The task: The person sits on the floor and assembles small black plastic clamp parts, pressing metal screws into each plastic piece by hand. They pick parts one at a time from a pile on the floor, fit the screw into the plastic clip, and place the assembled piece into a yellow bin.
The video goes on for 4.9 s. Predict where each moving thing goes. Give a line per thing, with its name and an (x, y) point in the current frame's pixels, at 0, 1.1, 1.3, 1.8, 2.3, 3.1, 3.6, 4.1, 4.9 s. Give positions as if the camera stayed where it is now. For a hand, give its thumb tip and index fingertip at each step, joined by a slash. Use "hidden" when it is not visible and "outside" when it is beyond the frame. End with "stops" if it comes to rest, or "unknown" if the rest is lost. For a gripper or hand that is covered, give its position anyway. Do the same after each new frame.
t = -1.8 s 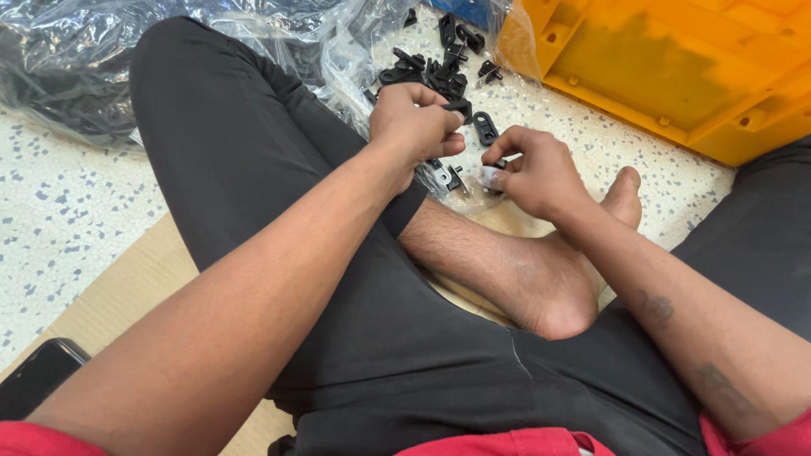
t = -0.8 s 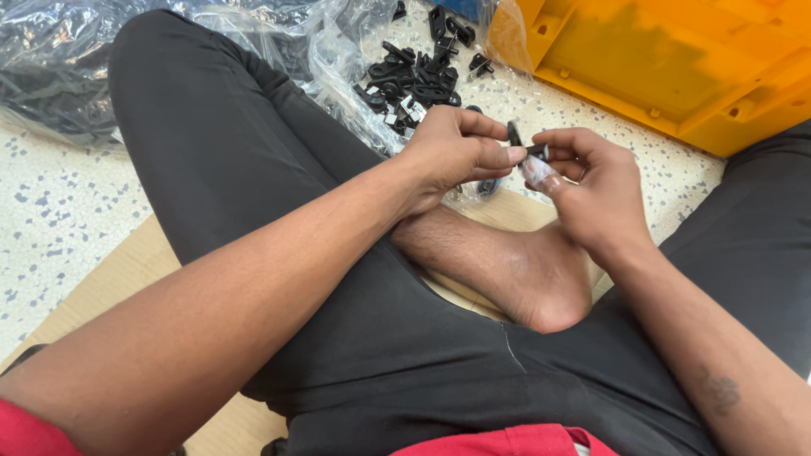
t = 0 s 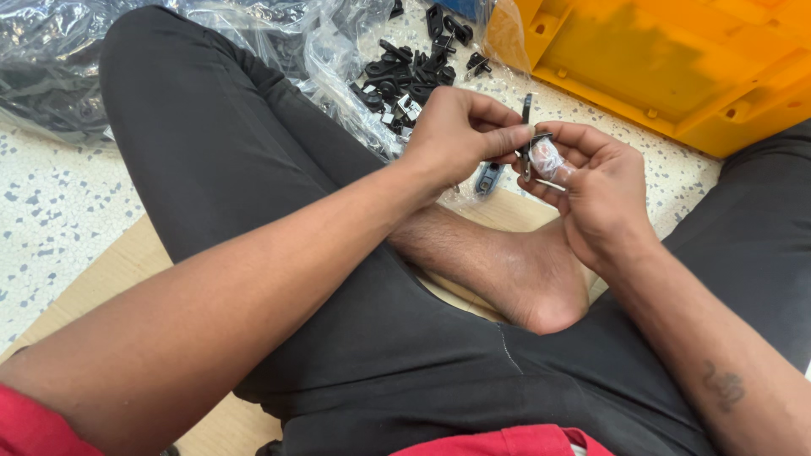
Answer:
black plastic clip base: (526, 127) (516, 152) (521, 146) (528, 142) (535, 167) (525, 184) (518, 148) (513, 142) (529, 159)
black metal clamp with screw: (537, 147) (535, 144) (536, 139) (537, 143) (538, 161) (530, 194) (527, 146) (508, 133) (523, 147)
left hand: (526, 133)/(523, 130) (536, 148)/(521, 140) (537, 138)/(529, 133) (528, 120)/(530, 135) (526, 139)/(535, 145) (536, 167)/(530, 161) (530, 115)/(528, 141) (524, 150)/(526, 129) (535, 169)/(545, 150)
right hand: (547, 158)/(538, 132) (544, 155)/(548, 131) (545, 151)/(548, 127) (557, 150)/(549, 145) (560, 139)/(546, 137) (554, 149)/(544, 135) (555, 144)/(549, 136) (546, 152)/(543, 142) (552, 131)/(539, 125)

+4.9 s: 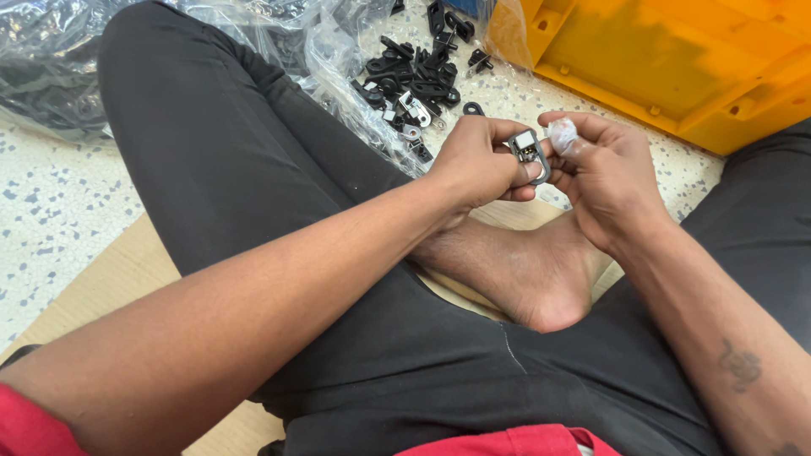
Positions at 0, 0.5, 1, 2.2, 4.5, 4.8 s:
black plastic clip base: hidden hidden hidden (514, 123) hidden (771, 11)
black metal clamp with screw: hidden hidden hidden (533, 104) hidden (568, 147)
left hand: (537, 167)/(547, 147) (525, 164)/(520, 143) (499, 129)/(501, 133) (537, 143)/(507, 96) unknown

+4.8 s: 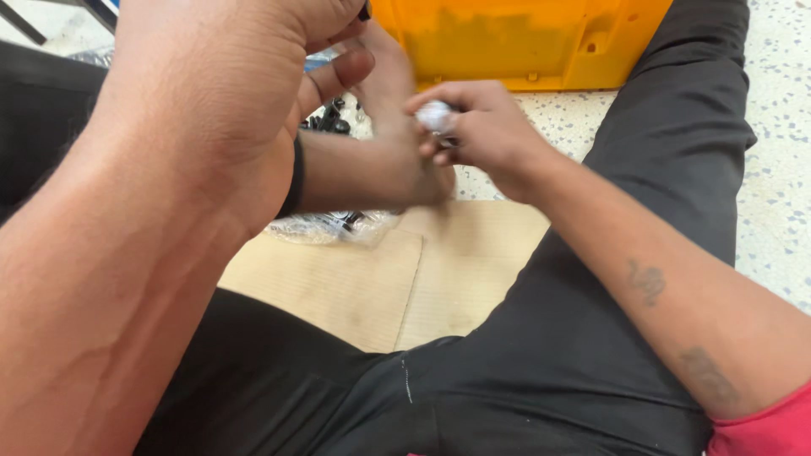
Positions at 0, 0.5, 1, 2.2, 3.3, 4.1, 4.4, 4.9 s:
black plastic clip base: (364, 10) outside (393, 11) (385, 118) (400, 144) (401, 178) (400, 166) (419, 194)
black metal clamp with screw: (446, 139) (460, 135) (461, 142) (439, 121) (421, 172) (410, 163) (403, 145) (423, 186)
left hand: outside (433, 2)/(433, 4) (418, 32)/(419, 37) (388, 126)/(396, 110) (402, 164)/(396, 142) (403, 163)/(413, 166) (395, 153)/(406, 142) (402, 162)/(412, 176)
right hand: (431, 120)/(408, 114) (439, 114)/(426, 120) (448, 122)/(432, 127) (431, 125)/(427, 95) (436, 170)/(421, 143) (422, 170)/(416, 149) (419, 170)/(411, 146) (436, 158)/(429, 143)

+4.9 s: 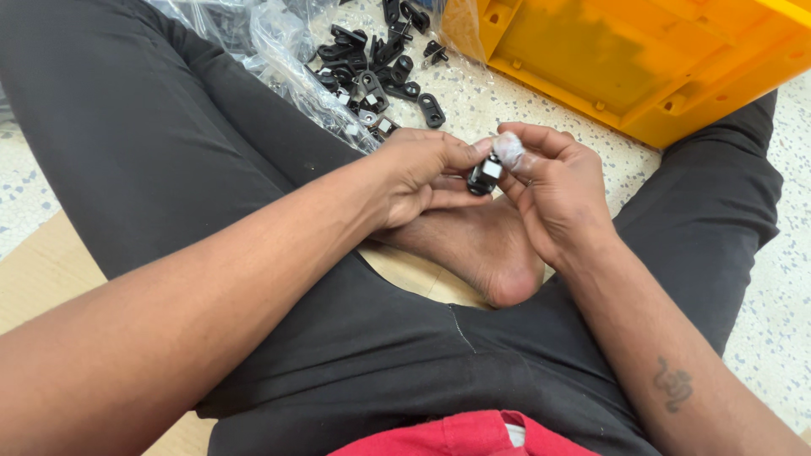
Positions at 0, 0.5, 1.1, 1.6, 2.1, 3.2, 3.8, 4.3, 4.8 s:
black plastic clip base: (482, 177) (484, 161) (496, 173) (488, 178) (475, 125) (477, 157) (481, 144) hidden hidden
black metal clamp with screw: (489, 171) (485, 156) (503, 169) (488, 193) (482, 121) (473, 146) (481, 136) hidden hidden
left hand: (486, 141)/(482, 157) (476, 135)/(485, 138) (495, 145)/(495, 149) (493, 167)/(484, 159) (495, 139)/(483, 123) (490, 171)/(497, 140) (493, 172)/(492, 130) (487, 162)/(471, 158) (441, 131)/(442, 131)
right hand: (516, 150)/(509, 132) (509, 147)/(497, 137) (520, 137)/(509, 130) (510, 137)/(502, 133) (516, 142)/(509, 129) (495, 130)/(485, 122) (529, 133)/(511, 134) unknown

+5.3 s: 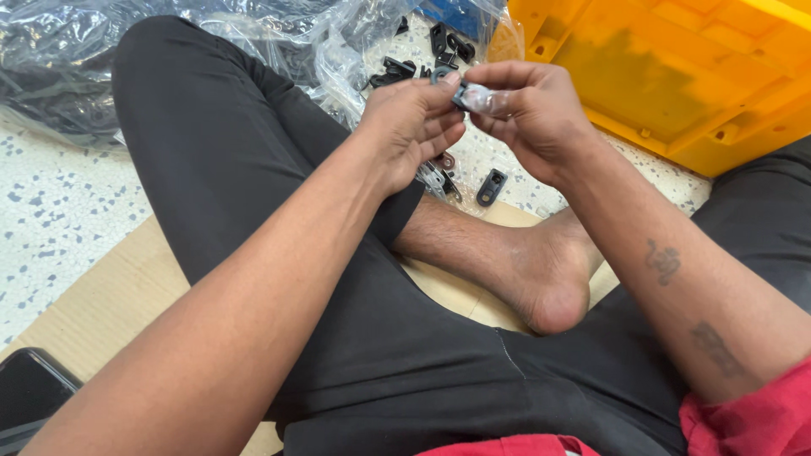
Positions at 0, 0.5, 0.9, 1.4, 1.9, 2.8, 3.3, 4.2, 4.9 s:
black plastic clip base: (451, 86) (416, 80) (458, 118) (507, 181) (513, 167) (542, 172) (532, 183) (535, 197) (537, 191)
black metal clamp with screw: hidden (449, 140) (526, 135) (536, 182) (540, 182) (534, 197) (548, 174) (541, 190) (537, 187)
left hand: (455, 79)/(449, 93) (417, 74)/(414, 83) (452, 110)/(453, 118) (504, 171)/(501, 179) (522, 177)/(516, 173) (537, 179)/(526, 158) (536, 165)/(524, 176) (531, 158)/(527, 178) (533, 160)/(538, 173)
right hand: (484, 96)/(474, 79) (446, 154)/(434, 136) (539, 143)/(531, 112) (537, 206)/(540, 175) (535, 202)/(539, 170) (551, 195)/(533, 179) (551, 189)/(551, 158) (570, 175)/(563, 156) (562, 182)/(550, 161)

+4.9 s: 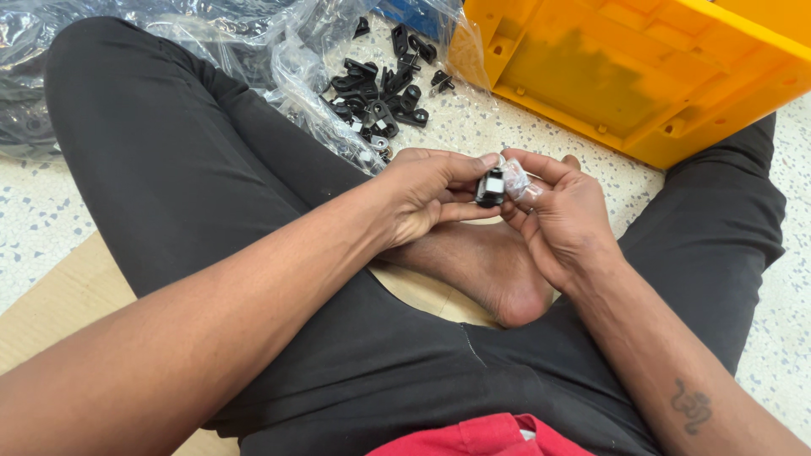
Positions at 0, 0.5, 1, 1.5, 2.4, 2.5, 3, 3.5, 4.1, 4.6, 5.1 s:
black plastic clip base: (490, 187) (494, 184) (480, 201) (473, 160) (486, 178) (484, 174) (482, 153) hidden hidden hidden hidden
black metal clamp with screw: (494, 184) (496, 198) (490, 202) (471, 153) (481, 165) (479, 163) (478, 145) hidden hidden hidden hidden
black metal clamp with screw: hidden hidden hidden hidden hidden hidden hidden (383, 117) (399, 119) (443, 89) (460, 185)
left hand: (487, 157)/(495, 170) (493, 171)/(489, 168) (491, 173)/(481, 174) (491, 172)/(491, 148) (493, 190)/(500, 155) (493, 186)/(499, 146) (499, 164)/(486, 146) (501, 176)/(478, 183) (496, 188)/(480, 188) (448, 146)/(451, 150) (472, 143)/(473, 151)
right hand: (517, 178)/(505, 157) (519, 160)/(508, 151) (504, 165)/(494, 164) (508, 173)/(504, 165) (507, 161)/(498, 146) (507, 161)/(498, 145) (527, 167)/(512, 163) unknown

